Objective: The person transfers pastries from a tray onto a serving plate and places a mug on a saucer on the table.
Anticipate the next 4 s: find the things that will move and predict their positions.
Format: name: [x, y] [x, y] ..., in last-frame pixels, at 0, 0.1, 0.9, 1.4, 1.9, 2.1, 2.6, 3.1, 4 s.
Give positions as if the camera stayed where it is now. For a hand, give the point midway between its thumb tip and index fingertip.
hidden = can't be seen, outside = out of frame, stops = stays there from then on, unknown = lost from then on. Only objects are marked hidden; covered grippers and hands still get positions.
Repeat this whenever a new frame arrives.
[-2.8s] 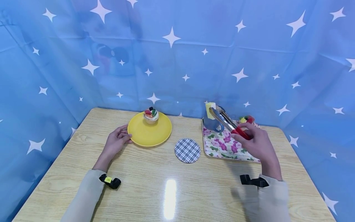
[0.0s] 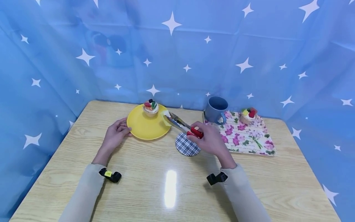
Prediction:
metal tongs with red handles: [187, 129] [187, 128] [181, 129] [184, 132] [190, 129] [194, 128] [205, 121] [219, 117] [244, 114]
right hand: [193, 133] [192, 132] [186, 133] [189, 135] [197, 133] [200, 130] [211, 125] [223, 122] [249, 118]

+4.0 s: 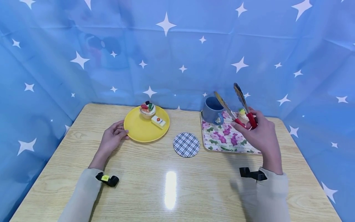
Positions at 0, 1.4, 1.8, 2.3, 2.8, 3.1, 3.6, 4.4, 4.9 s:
metal tongs with red handles: [241, 114] [257, 121] [257, 123] [258, 127] [257, 129] [255, 131] [253, 131] [253, 131] [252, 128]
right hand: [246, 118] [261, 124] [262, 127] [264, 130] [264, 132] [261, 134] [260, 134] [259, 133] [258, 131]

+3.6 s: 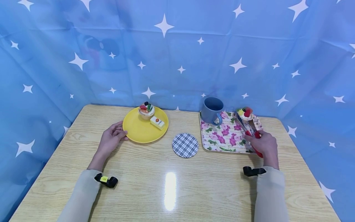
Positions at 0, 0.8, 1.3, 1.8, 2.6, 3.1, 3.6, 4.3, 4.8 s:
metal tongs with red handles: [251, 131] [252, 131] [250, 128] [249, 126] [248, 125] [243, 124] [246, 123] [246, 121] [242, 121]
cream cupcake with fruit topping: [245, 115] [245, 114] [243, 112] [242, 108] [239, 106] [234, 106] [237, 105] [235, 101] [230, 100]
right hand: [258, 134] [258, 133] [257, 131] [255, 128] [253, 127] [249, 127] [251, 126] [250, 123] [246, 124]

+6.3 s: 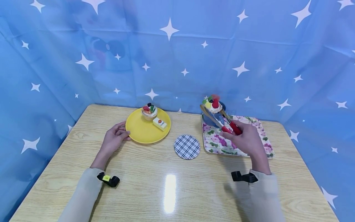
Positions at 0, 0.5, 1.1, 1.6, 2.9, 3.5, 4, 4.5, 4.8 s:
metal tongs with red handles: [227, 125] [221, 125] [208, 127] [196, 131] [169, 136] [162, 138] [158, 137] stops
cream cupcake with fruit topping: [212, 104] [205, 105] [192, 107] [179, 112] [151, 121] [145, 124] [142, 124] stops
right hand: [231, 127] [224, 127] [212, 129] [199, 134] [172, 140] [165, 145] [161, 140] stops

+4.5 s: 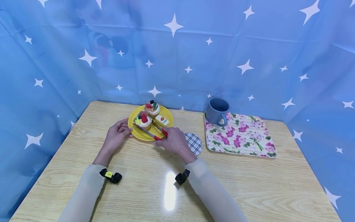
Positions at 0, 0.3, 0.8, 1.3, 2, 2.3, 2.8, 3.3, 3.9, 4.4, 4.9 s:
metal tongs with red handles: [159, 134] [160, 134] [161, 135] [164, 134] [173, 135] [177, 135] [188, 133] [203, 131] [224, 128] [241, 131] [252, 137]
right hand: [162, 136] [163, 138] [165, 143] [168, 143] [177, 140] [181, 141] [192, 138] [207, 134] [229, 131] [246, 133] [257, 140]

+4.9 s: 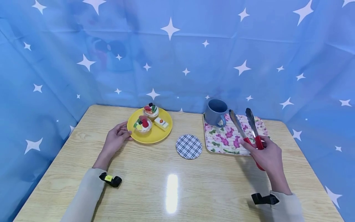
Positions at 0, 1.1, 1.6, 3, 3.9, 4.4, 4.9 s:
metal tongs with red handles: [251, 138] [268, 157] [268, 162] [270, 167] stops
left hand: [133, 126] [133, 126] [134, 126] [133, 126] [132, 125] [133, 125] [150, 127]
right hand: [256, 140] [274, 160] [274, 164] [277, 170] [268, 151] [262, 141] [252, 132]

